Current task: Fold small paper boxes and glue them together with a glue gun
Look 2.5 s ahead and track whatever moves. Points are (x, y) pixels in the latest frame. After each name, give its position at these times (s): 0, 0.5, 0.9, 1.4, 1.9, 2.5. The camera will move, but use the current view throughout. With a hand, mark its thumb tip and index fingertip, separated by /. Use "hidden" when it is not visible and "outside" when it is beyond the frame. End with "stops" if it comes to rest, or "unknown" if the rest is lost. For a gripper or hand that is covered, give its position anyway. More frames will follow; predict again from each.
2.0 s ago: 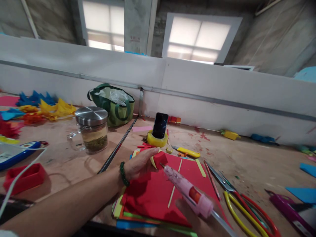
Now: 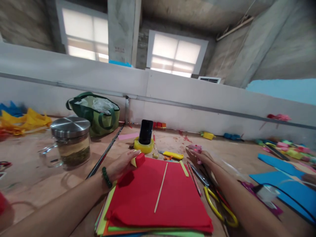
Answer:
small yellow paper piece: hidden hidden hidden (155, 147) (151, 159) (150, 159)
right hand: (192, 151)/(194, 154) (193, 153)/(193, 152) (169, 154)/(163, 157) (159, 151)/(159, 153) (152, 163)/(150, 164) (151, 168)/(147, 171)

